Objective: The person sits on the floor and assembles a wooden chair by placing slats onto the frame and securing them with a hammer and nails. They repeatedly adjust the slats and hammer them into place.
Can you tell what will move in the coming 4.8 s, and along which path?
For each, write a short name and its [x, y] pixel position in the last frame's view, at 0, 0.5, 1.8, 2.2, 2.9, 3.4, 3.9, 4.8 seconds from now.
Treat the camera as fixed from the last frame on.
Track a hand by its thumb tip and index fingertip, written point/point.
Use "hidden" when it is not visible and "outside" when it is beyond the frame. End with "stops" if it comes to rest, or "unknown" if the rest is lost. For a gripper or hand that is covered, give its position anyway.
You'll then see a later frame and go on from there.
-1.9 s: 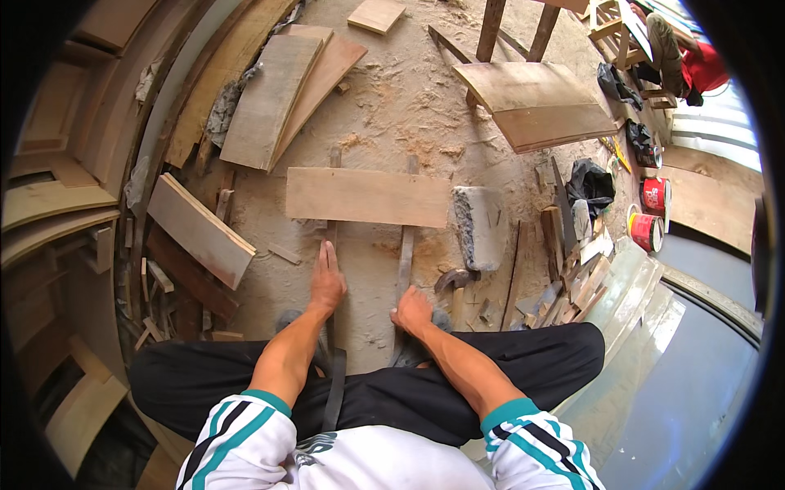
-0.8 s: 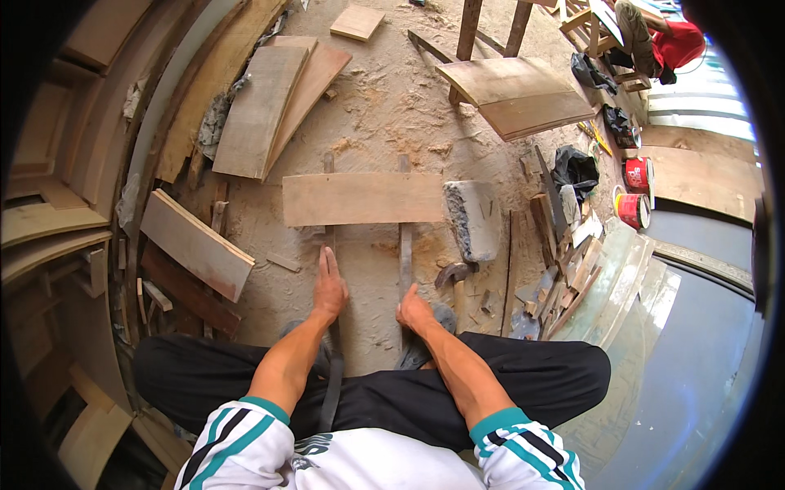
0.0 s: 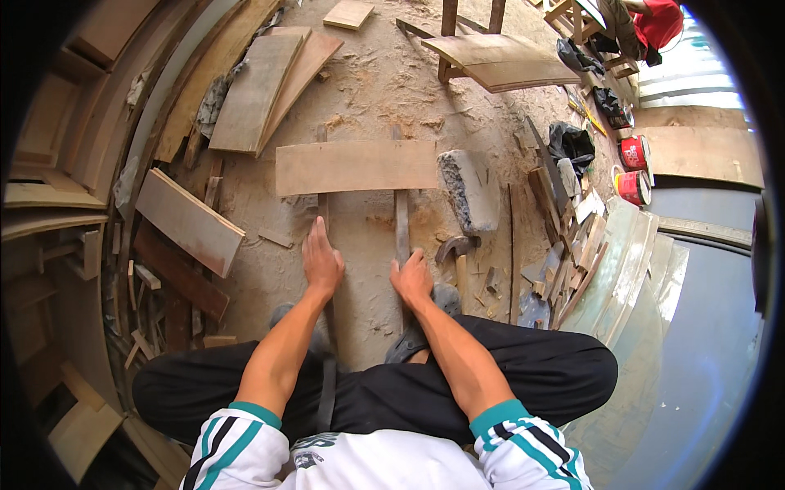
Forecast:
left hand: [333, 251]/[319, 220] [298, 171]/[266, 184] [340, 181]/[307, 148] [350, 196]/[320, 158] [349, 191]/[320, 155] [344, 191]/[357, 161] [350, 199]/[359, 168] [373, 207]/[368, 165]
right hand: [394, 266]/[417, 254] [415, 168]/[442, 169] [383, 192]/[406, 163] [380, 213]/[400, 167] [427, 178]/[437, 158] [474, 172]/[477, 171] [468, 175]/[471, 176] [445, 173]/[447, 175]

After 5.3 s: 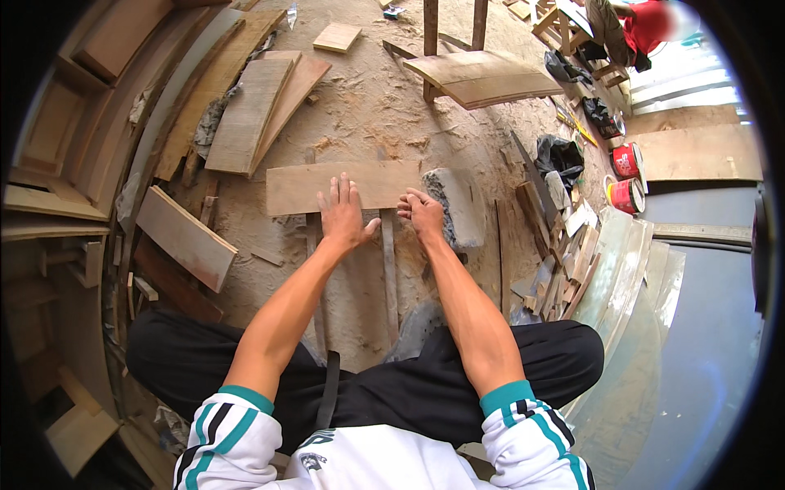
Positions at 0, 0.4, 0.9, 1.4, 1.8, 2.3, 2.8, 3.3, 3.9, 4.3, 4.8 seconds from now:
claw hammer with wooden handle: [442, 274] [442, 274] [442, 274] [442, 274] [447, 273] [449, 273] [447, 272] [446, 272] [422, 227] [408, 205] [414, 219]
small metal nail: [406, 196] [406, 193] [409, 199] [387, 189] [380, 189] [380, 189] [379, 190] stops
left hand: [375, 221]/[351, 183] [368, 194]/[367, 180] [399, 203]/[406, 194] [391, 192]/[389, 186] [385, 192]/[383, 188] [384, 194]/[384, 189] [384, 195]/[380, 190] [384, 196]/[382, 192] stops
right hand: [410, 189]/[403, 191] [404, 192]/[403, 188] [404, 195]/[404, 197] [428, 208]/[432, 212] [445, 263]/[458, 264] [442, 265]/[459, 267] [441, 281]/[454, 272] [439, 279]/[455, 273] [407, 224]/[413, 222] [398, 203]/[409, 197] [405, 220]/[413, 220]

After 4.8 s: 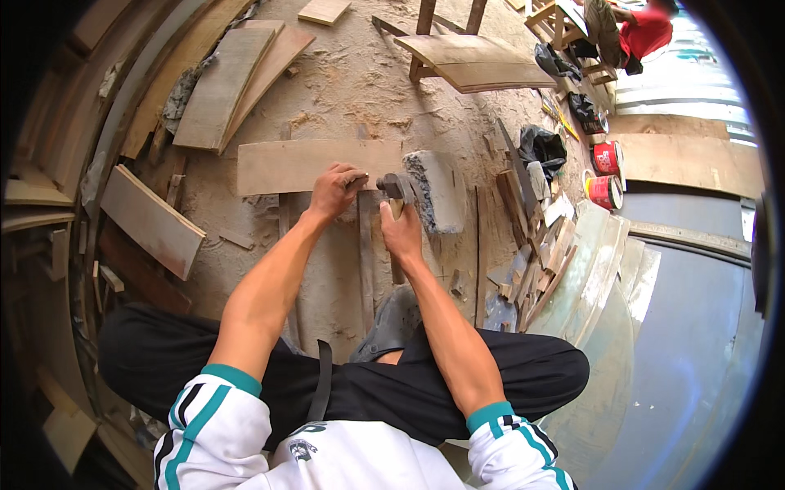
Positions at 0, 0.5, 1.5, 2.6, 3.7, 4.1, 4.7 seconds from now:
claw hammer with wooden handle: [396, 206] [389, 199] [393, 201] [388, 200] [396, 184] [394, 198] [383, 203]
left hand: [364, 184]/[364, 179] [364, 185]/[365, 180] [363, 187]/[364, 181] [366, 190]/[365, 184] [346, 143]/[333, 150] stops
right hand: [384, 206]/[391, 206] [375, 196]/[384, 190] [374, 195]/[386, 185] [376, 200]/[385, 193] [382, 190]/[390, 183] [380, 201]/[392, 198] [372, 209]/[381, 199]

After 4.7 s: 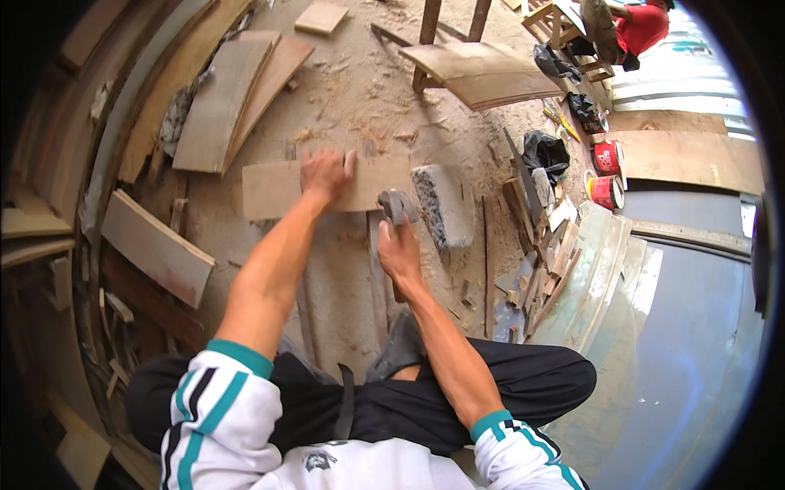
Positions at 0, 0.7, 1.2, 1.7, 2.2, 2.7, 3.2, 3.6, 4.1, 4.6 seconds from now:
claw hammer with wooden handle: [396, 223] [394, 226] [422, 219] [403, 225] [408, 218] [435, 219] [396, 228] [397, 229] [419, 212] [400, 230]
right hand: [383, 226]/[391, 215] [385, 222]/[394, 207] [398, 213]/[400, 205] [392, 228]/[399, 224] [395, 229]/[400, 238] [403, 219]/[404, 228] [386, 237]/[389, 241] [388, 238]/[390, 247] [392, 217]/[393, 225] [390, 238]/[391, 242]

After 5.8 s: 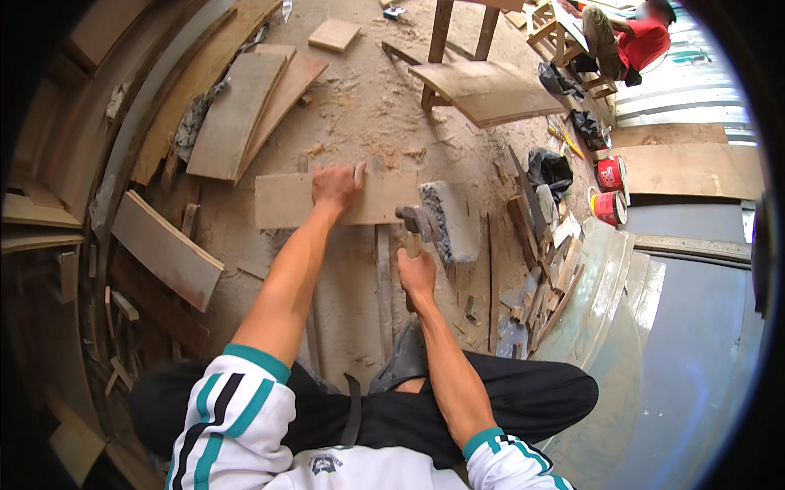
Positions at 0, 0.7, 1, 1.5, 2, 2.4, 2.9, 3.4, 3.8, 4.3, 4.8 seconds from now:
claw hammer with wooden handle: [413, 236] [401, 230] [402, 238] [455, 220] [476, 222] [471, 237] [477, 242] [476, 242] [478, 243] [478, 239] [431, 217]
small metal nail: hidden hidden hidden hidden hidden hidden hidden hidden hidden [400, 187] [309, 178]
left hand: [363, 167]/[349, 178] [362, 167]/[345, 180] [361, 166]/[345, 179] [387, 228]/[398, 208] [387, 230]/[392, 216] [433, 214]/[450, 196] [446, 227]/[461, 206] [452, 218]/[453, 213] [453, 217]/[455, 212] [396, 193]/[399, 187] [313, 178]/[310, 175]
right hand: [403, 251]/[404, 259] [392, 250]/[392, 258] [392, 249]/[395, 255] [464, 250]/[465, 247] [474, 242]/[486, 249] [464, 253]/[470, 263] [467, 254]/[473, 269] [468, 255]/[471, 269] [468, 255]/[472, 270] [466, 252]/[472, 266] [423, 231]/[433, 234]

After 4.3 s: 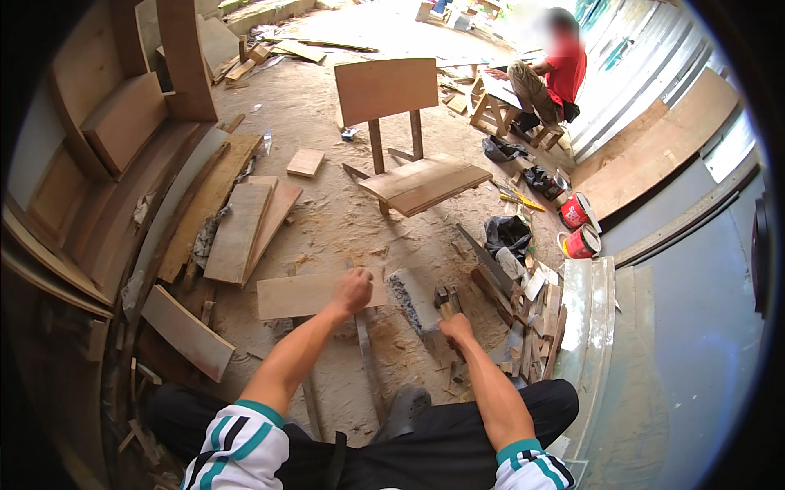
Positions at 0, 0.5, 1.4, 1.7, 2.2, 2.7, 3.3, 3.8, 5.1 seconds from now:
claw hammer with wooden handle: [446, 307] [401, 297] [336, 310] [338, 314] [338, 316] [338, 316] [338, 317] [333, 313] [317, 314]
small metal nail: [369, 277] [298, 279] [291, 306] [288, 304] [292, 307] [293, 305] [293, 306] [296, 309] [298, 311]
left hand: [367, 282]/[369, 278] [300, 277]/[299, 277] [295, 304]/[294, 301] [292, 304]/[290, 302] [297, 307]/[294, 304] [296, 306]/[293, 303] [295, 305]/[292, 303] [298, 309]/[297, 306] [299, 312]/[297, 308]
right hand: [438, 320]/[447, 332] [395, 310]/[407, 311] [331, 324]/[344, 331] [331, 326]/[340, 333] [332, 327]/[341, 337] [332, 329]/[341, 337] [332, 330]/[341, 337] [324, 325]/[335, 332] [306, 324]/[317, 326]

